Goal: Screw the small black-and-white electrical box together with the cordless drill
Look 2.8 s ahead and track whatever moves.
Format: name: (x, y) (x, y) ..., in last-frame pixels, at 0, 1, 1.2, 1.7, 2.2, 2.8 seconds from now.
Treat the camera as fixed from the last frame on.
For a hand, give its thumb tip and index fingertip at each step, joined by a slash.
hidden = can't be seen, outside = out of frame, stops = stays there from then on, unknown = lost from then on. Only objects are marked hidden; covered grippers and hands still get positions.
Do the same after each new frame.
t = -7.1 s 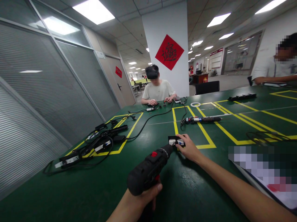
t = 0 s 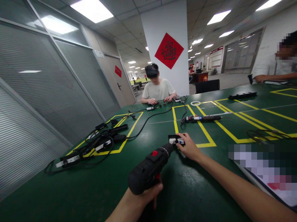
left hand: (163, 185)/(162, 180) (164, 182)/(161, 177) (164, 181)/(161, 174) (162, 182)/(160, 177) (161, 181)/(160, 183) (164, 181)/(161, 177)

